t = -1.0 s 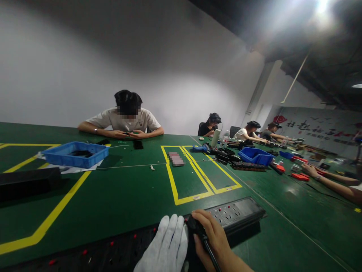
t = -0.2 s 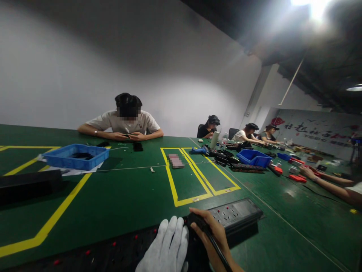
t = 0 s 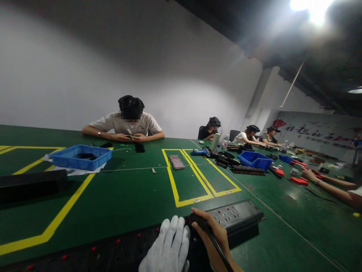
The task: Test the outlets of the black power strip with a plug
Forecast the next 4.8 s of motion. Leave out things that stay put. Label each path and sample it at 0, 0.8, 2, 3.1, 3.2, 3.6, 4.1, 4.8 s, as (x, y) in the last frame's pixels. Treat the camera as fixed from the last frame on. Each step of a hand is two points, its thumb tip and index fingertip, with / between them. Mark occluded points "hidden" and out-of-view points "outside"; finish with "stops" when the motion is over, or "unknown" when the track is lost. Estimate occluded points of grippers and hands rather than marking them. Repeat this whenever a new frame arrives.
black plug with cord: (194, 221) (225, 196) (179, 231) stops
left hand: (187, 249)/(186, 229) (173, 257)/(173, 230) (164, 255)/(167, 234) (166, 260)/(175, 242) (167, 260)/(176, 242) (167, 261)/(177, 245) stops
right hand: (194, 222)/(193, 211) (227, 201)/(228, 187) (187, 243)/(179, 225) (187, 243)/(179, 226) (188, 240)/(179, 226) (187, 240)/(179, 226) (186, 239)/(180, 226) (187, 242)/(179, 225)

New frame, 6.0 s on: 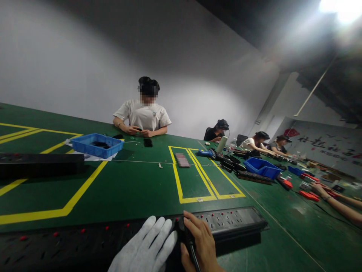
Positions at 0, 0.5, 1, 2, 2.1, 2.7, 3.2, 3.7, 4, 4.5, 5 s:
right hand: (191, 240)/(185, 220) (191, 241)/(186, 222) (191, 240)/(185, 221) (191, 241)/(186, 220) (191, 241)/(186, 220) (191, 242)/(185, 220) (191, 244)/(186, 220) (190, 248)/(186, 220) (191, 245)/(185, 221) (191, 245)/(185, 220) (191, 249)/(185, 221)

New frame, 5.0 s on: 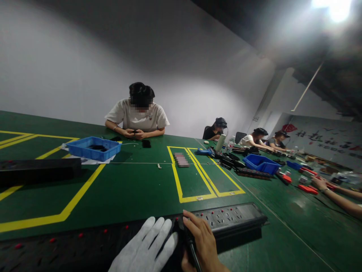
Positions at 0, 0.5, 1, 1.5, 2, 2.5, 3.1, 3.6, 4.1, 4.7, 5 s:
black plug with cord: (184, 227) (183, 227) (184, 226) (183, 226) (183, 226) (183, 225) (185, 219) (208, 190) (167, 221) (167, 226) (164, 225)
left hand: (169, 249)/(175, 233) (168, 249)/(176, 233) (168, 248)/(176, 233) (169, 250)/(175, 234) (168, 249)/(175, 233) (167, 249)/(176, 234) (167, 250)/(175, 235) (141, 257)/(155, 237) (134, 256)/(147, 238) (141, 255)/(150, 236) (142, 254)/(150, 235)
right hand: (190, 247)/(184, 219) (190, 244)/(184, 219) (190, 241)/(183, 219) (189, 244)/(184, 219) (189, 246)/(184, 220) (189, 242)/(184, 220) (187, 216)/(184, 208) (210, 199)/(209, 187) (167, 223)/(162, 213) (174, 243)/(164, 214) (171, 240)/(165, 213)

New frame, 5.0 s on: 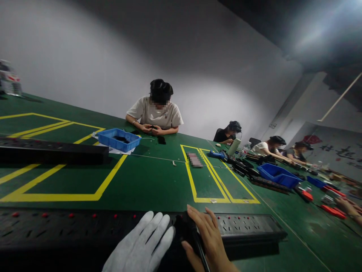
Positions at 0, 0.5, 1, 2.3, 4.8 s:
black plug with cord: (187, 223) (188, 222) (187, 222) (187, 228) (221, 219)
long black power strip with red indicators: (146, 231) (146, 231) (146, 231) (146, 231) (170, 220)
right hand: (192, 238)/(189, 212) (190, 238)/(189, 212) (198, 222)/(187, 212) (187, 250)/(189, 224) (231, 244)/(218, 193)

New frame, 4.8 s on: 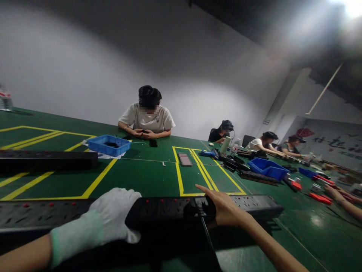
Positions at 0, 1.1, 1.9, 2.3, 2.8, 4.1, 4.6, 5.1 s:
long black power strip with red indicators: (153, 212) (149, 219) stops
right hand: (208, 227)/(197, 184) (202, 212)/(193, 205) (201, 211)/(192, 206) (204, 212)/(198, 199) (202, 212)/(200, 197) (203, 212)/(203, 193) stops

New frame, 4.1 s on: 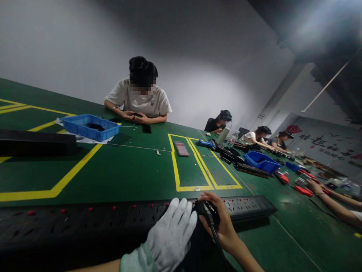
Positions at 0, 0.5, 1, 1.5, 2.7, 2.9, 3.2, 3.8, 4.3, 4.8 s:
black plug with cord: (203, 208) (202, 209) (204, 209) (203, 210) (202, 208) (202, 209) (202, 208) (230, 192) (193, 206) (191, 208)
left hand: (191, 233)/(196, 213) (190, 233)/(196, 213) (190, 233)/(196, 214) (192, 234)/(196, 213) (193, 233)/(196, 213) (193, 233)/(196, 213) (193, 232)/(196, 213) (188, 232)/(196, 213) (161, 245)/(169, 219) (162, 246)/(170, 220)
right hand: (203, 214)/(205, 194) (203, 215)/(205, 194) (204, 215)/(205, 194) (204, 215)/(205, 195) (202, 214)/(202, 202) (202, 214)/(202, 201) (202, 213)/(202, 201) (229, 197)/(231, 185) (191, 211)/(187, 198) (189, 214)/(189, 201)

